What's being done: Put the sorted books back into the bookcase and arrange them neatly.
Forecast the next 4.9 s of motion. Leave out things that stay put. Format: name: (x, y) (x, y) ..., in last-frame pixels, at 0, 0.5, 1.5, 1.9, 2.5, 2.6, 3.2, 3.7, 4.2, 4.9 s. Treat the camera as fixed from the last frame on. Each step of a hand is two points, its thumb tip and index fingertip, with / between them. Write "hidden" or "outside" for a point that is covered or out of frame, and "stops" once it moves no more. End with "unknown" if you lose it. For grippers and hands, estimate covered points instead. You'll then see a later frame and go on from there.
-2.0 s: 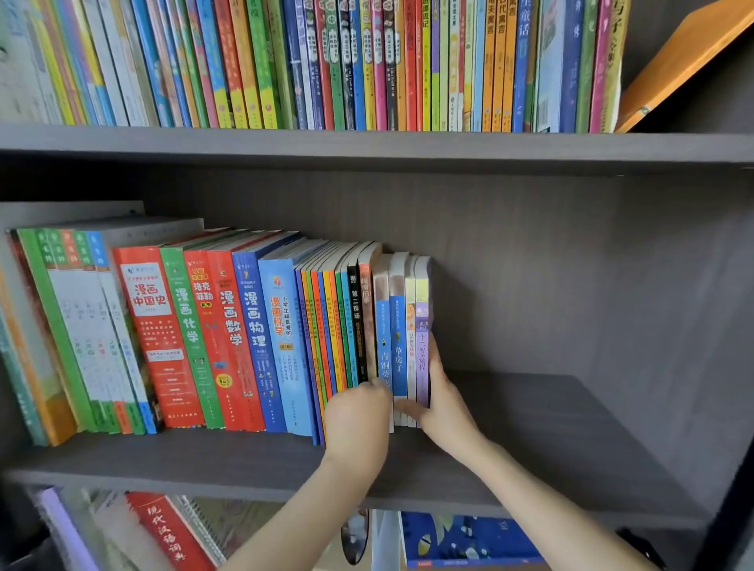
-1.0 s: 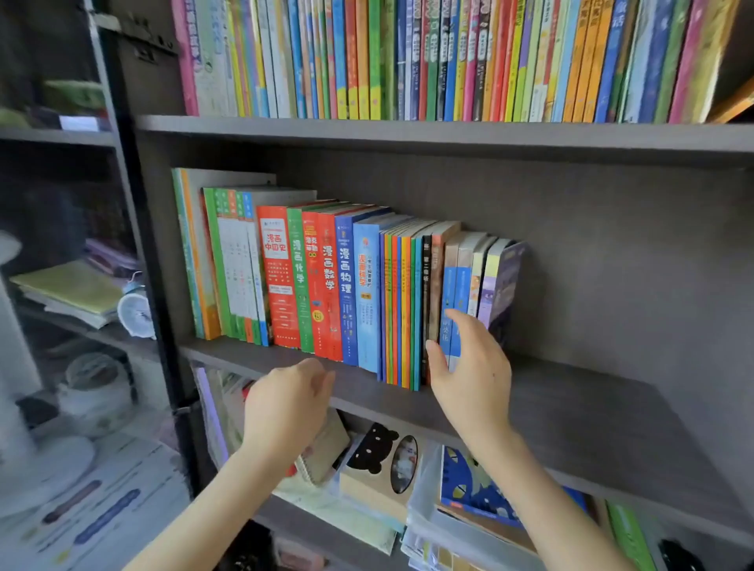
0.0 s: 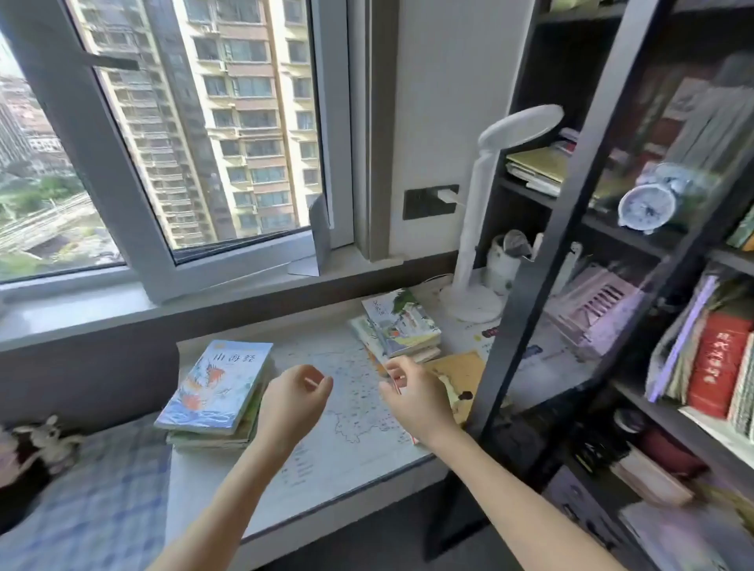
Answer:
stack of books with white tree-and-house cover: (398, 325) (398, 325) (390, 325) (363, 324) (346, 337) (344, 343) (338, 366) (416, 418) outside hidden
left hand: (328, 376)/(325, 389) (325, 359)/(326, 369) (378, 315)/(370, 331) (353, 328)/(341, 324) (330, 351)/(314, 304) (327, 358)/(311, 306) (318, 381)/(321, 349) (386, 424)/(399, 389) outside unknown
right hand: (381, 378)/(383, 362) (404, 325)/(410, 321) (390, 322)/(397, 330) (368, 327)/(371, 332) (357, 360)/(366, 328) (350, 365)/(364, 340) (341, 389)/(353, 362) (417, 441)/(455, 387) outside unknown

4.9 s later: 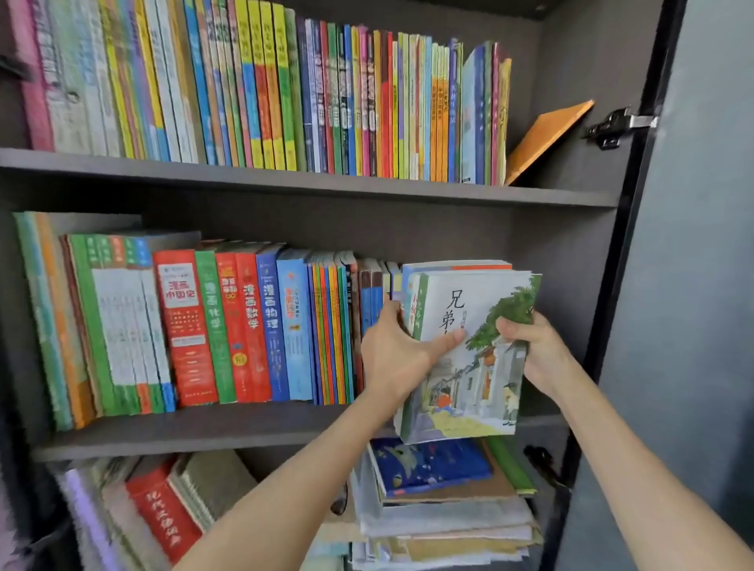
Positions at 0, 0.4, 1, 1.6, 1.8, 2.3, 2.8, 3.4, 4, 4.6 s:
stack of books with white tree-and-house cover: (465, 351) (453, 330) (436, 327) (414, 322) (415, 321) (417, 321) (418, 320) (422, 322) (435, 319) hidden
left hand: (464, 331)/(419, 309) (456, 313)/(418, 312) (446, 319)/(402, 316) (394, 344)/(388, 352) (401, 348)/(388, 356) (393, 348)/(381, 364) (382, 353)/(372, 355) (384, 360)/(378, 358) (360, 373)/(354, 374) unknown
right hand: (488, 333)/(480, 310) (468, 303)/(455, 298) (403, 382)/(440, 326) (402, 366)/(420, 317) (401, 377)/(422, 320) (402, 378)/(419, 324) (401, 346)/(428, 287) (413, 346)/(437, 291) (405, 329)/(414, 302) unknown

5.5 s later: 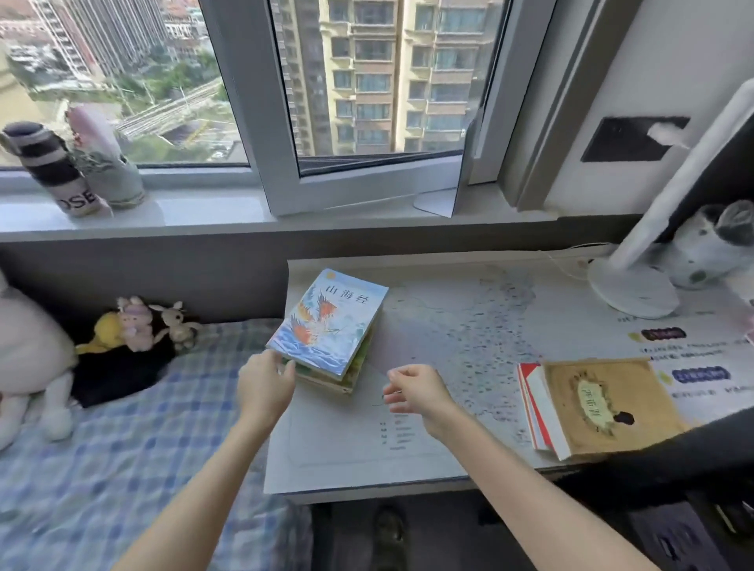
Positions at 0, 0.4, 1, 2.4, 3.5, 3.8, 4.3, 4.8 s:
stack of books with blue phoenix cover: (329, 326) (338, 326) (354, 331) (432, 319) (465, 354) stops
left hand: (288, 362)/(279, 363) (309, 328)/(289, 330) (305, 306)/(312, 329) (398, 339)/(415, 313) (425, 380)/(432, 291) (441, 299)/(441, 294) (437, 310)/(445, 299) (463, 338)/(452, 304)
right hand: (393, 375)/(388, 383) (358, 327)/(365, 346) (381, 325)/(378, 337) (444, 325)/(466, 308) (466, 409)/(481, 373) (468, 410)/(521, 345) (456, 409)/(504, 362) (496, 352)/(521, 336)

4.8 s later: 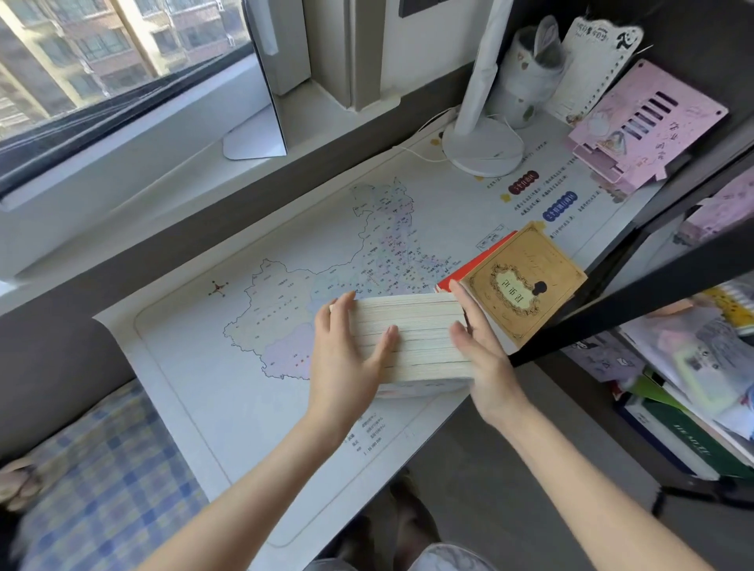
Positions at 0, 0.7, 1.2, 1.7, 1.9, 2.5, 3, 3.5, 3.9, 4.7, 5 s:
stack of books with blue phoenix cover: (410, 344) (414, 345) (399, 340) (409, 365) (515, 413) hidden hidden hidden hidden outside outside
left hand: (394, 324)/(356, 285) (353, 305)/(361, 295) (358, 383)/(330, 293) (405, 412)/(367, 338) (491, 449)/(465, 332) unknown
right hand: (438, 323)/(447, 283) (450, 413)/(446, 296) (430, 369)/(424, 291) (434, 407)/(440, 321) (545, 454)/(553, 346) unknown

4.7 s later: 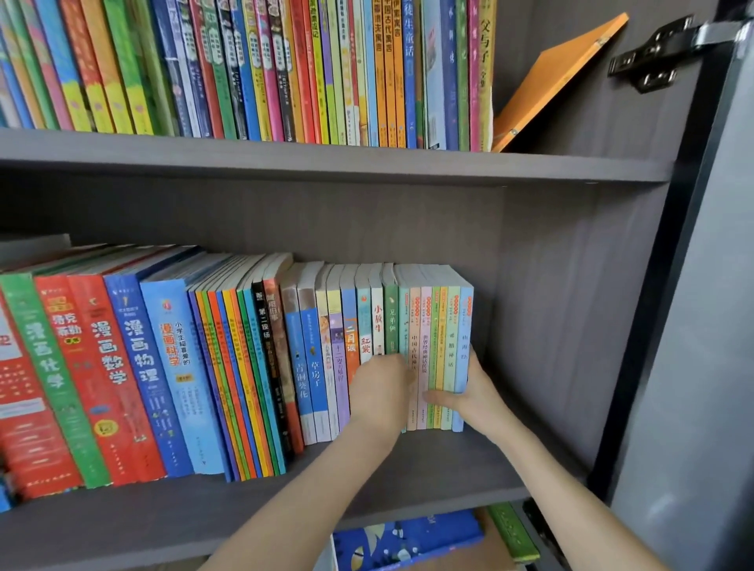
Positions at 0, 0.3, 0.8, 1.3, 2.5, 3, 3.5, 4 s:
left hand: (403, 363)/(399, 371) (410, 366)/(389, 386) (383, 357)/(355, 395) outside unknown
right hand: (424, 397)/(436, 337) (423, 398)/(435, 334) (443, 359)/(478, 306) outside unknown

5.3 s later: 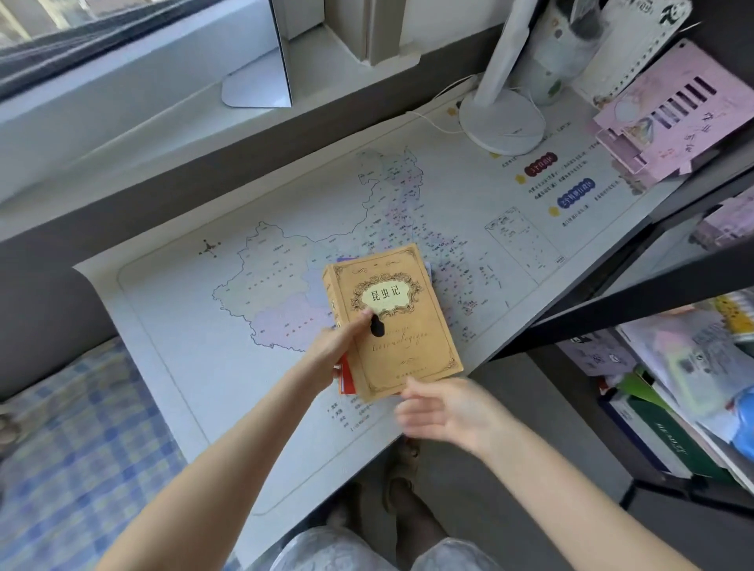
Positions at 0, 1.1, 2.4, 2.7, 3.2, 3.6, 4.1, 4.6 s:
stack of books with tan cover: (390, 323) (420, 285) (612, 358) outside hidden hidden outside hidden
left hand: (373, 308)/(367, 333) (406, 323)/(401, 291) (578, 394)/(554, 285) outside unknown
right hand: (403, 382)/(403, 400) (451, 324)/(461, 267) (600, 424)/(622, 342) outside unknown

